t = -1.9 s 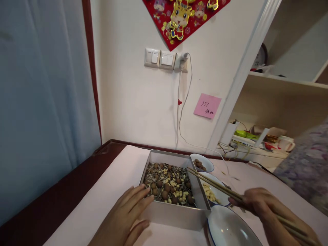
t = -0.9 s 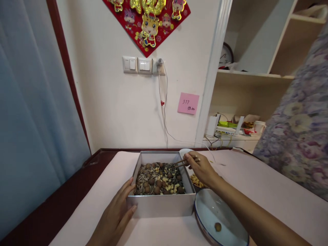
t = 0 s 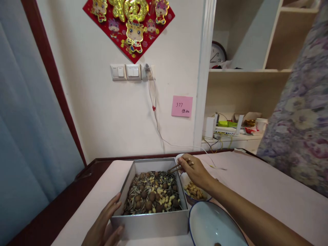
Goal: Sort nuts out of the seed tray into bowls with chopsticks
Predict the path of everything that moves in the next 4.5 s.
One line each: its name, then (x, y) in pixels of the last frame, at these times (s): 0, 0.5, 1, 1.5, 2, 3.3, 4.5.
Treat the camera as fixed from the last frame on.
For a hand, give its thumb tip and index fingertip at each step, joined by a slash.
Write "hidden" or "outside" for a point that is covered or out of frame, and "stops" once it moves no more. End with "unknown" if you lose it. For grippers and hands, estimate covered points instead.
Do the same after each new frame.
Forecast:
pair of wooden chopsticks: (180, 166) (180, 166) (178, 170) (176, 170) (175, 171) (219, 155) (218, 155)
right hand: (178, 158)/(179, 166) (179, 159)/(181, 168) (176, 165)/(180, 174) (173, 164)/(178, 173) (171, 165)/(175, 173) (224, 145)/(220, 152) (221, 146)/(219, 151)

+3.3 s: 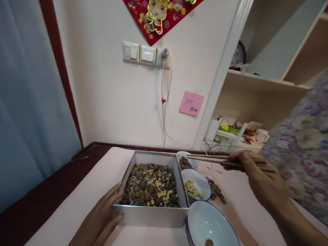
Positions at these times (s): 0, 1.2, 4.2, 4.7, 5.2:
pair of wooden chopsticks: (232, 161) (229, 161) hidden hidden (190, 168)

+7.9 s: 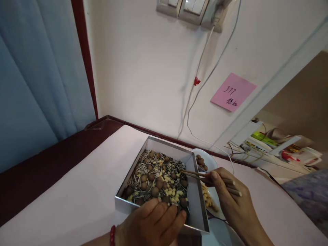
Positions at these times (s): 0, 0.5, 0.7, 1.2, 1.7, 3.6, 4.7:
pair of wooden chopsticks: (211, 180) (210, 179) (208, 178) (236, 195) (275, 220) (271, 218) hidden
left hand: (178, 228)/(185, 215) (177, 225)/(184, 214) (178, 225)/(185, 214) (172, 220)/(183, 213) stops

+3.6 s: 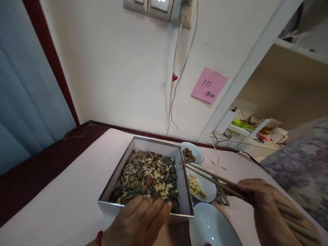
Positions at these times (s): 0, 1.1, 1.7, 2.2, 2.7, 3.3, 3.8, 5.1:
pair of wooden chopsticks: (241, 193) hidden (224, 186) (190, 170) (188, 167) (198, 170) (215, 181) (204, 184)

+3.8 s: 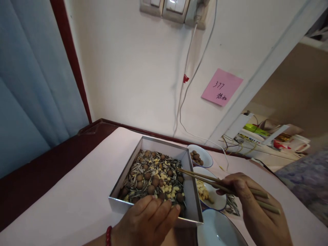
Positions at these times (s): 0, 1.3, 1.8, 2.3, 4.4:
pair of wooden chopsticks: (228, 188) (216, 190) (230, 196) (248, 203) (223, 187)
right hand: (236, 181)/(225, 182) (221, 186)/(215, 193) unknown

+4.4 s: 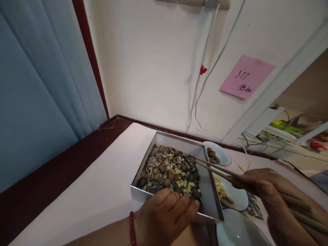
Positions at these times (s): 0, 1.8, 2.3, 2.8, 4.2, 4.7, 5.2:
pair of wooden chopsticks: (249, 186) hidden hidden (255, 188) hidden (268, 193) (210, 162)

